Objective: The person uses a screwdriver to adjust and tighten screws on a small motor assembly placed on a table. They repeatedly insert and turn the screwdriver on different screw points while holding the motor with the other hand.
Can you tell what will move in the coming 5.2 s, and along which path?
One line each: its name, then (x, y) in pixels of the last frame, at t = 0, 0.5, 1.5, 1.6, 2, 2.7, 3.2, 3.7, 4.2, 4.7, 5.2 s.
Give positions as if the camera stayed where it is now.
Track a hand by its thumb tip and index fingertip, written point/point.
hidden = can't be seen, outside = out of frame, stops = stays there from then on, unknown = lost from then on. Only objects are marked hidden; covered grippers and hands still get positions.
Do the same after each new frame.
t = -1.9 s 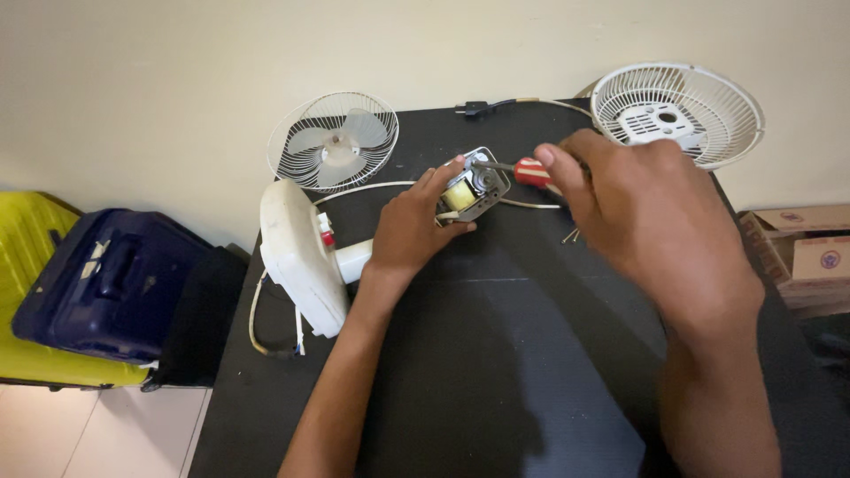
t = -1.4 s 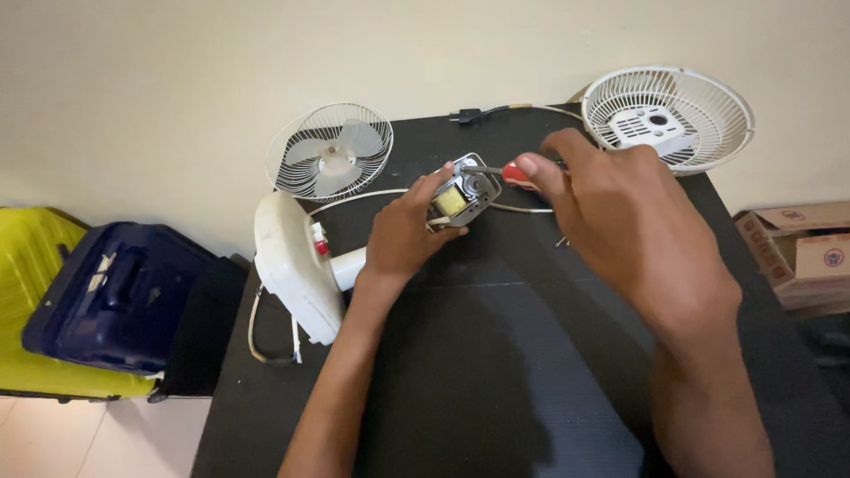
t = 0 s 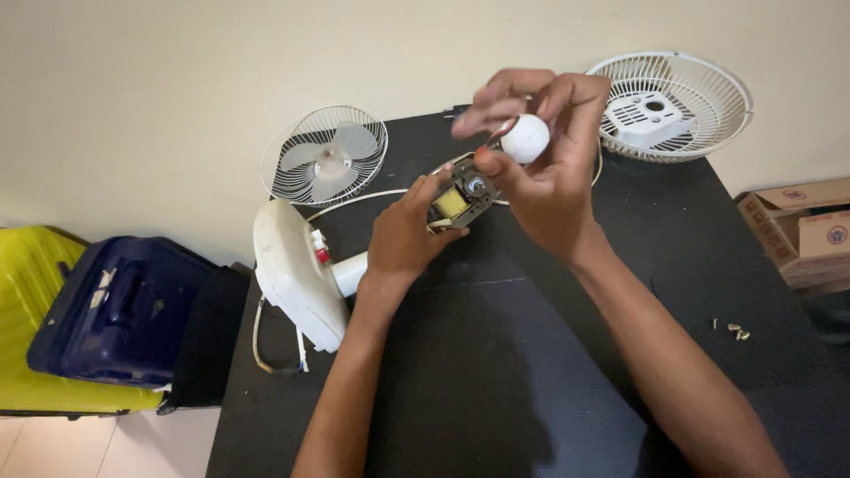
screwdriver with stars-and-stripes handle: (513, 142) (475, 136) (478, 130) (470, 134) (490, 119) (495, 120) (472, 143) (473, 126) (464, 133) (475, 126) (553, 97)
right hand: (483, 157)/(537, 107) (481, 140)/(494, 112) (489, 142)/(493, 109) (493, 146)/(488, 114) (513, 122)/(526, 91) (493, 125)/(528, 90) (455, 152)/(487, 124) (501, 128)/(506, 98) (486, 142)/(483, 109) (464, 148)/(490, 99) (553, 89)/(564, 39)

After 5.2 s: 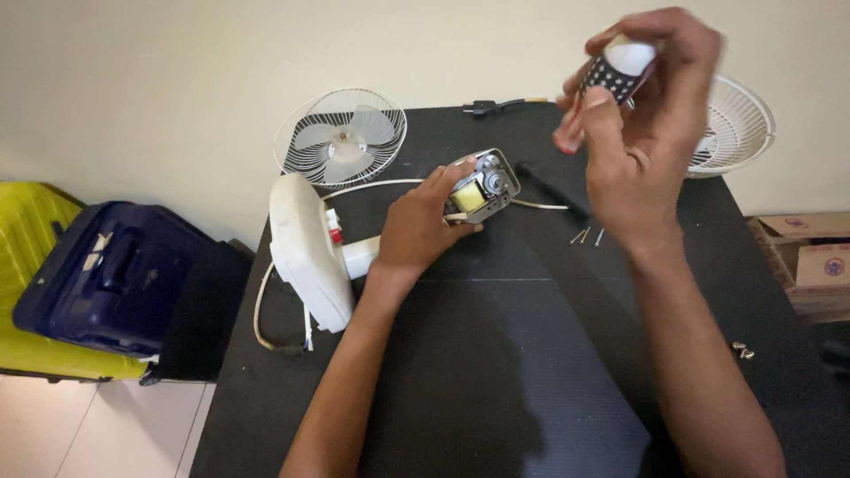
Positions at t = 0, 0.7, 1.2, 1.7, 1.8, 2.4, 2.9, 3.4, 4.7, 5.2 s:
screwdriver with stars-and-stripes handle: (598, 90) (513, 170) stops
right hand: (598, 83)/(618, 30) (488, 168)/(514, 170) (494, 176)/(524, 167) (496, 178)/(516, 173) (495, 181)/(507, 167) (488, 167)/(506, 162) (488, 175)/(504, 163) (495, 172)/(506, 160) (496, 179)/(518, 168) (489, 179)/(520, 172)

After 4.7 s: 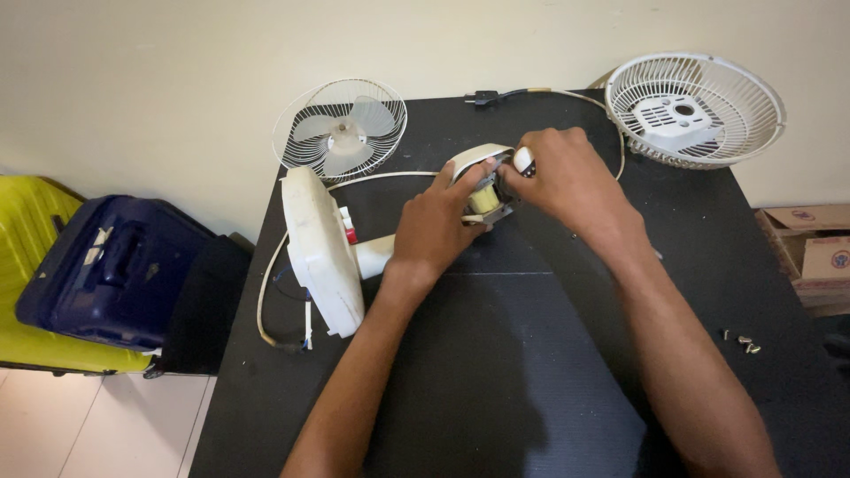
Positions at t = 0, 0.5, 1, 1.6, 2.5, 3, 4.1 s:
right hand: (504, 174)/(526, 162) (497, 174)/(528, 167) (500, 171)/(525, 166) (503, 172)/(520, 156) (502, 169)/(509, 148) (500, 167)/(511, 149) (508, 181)/(508, 156)

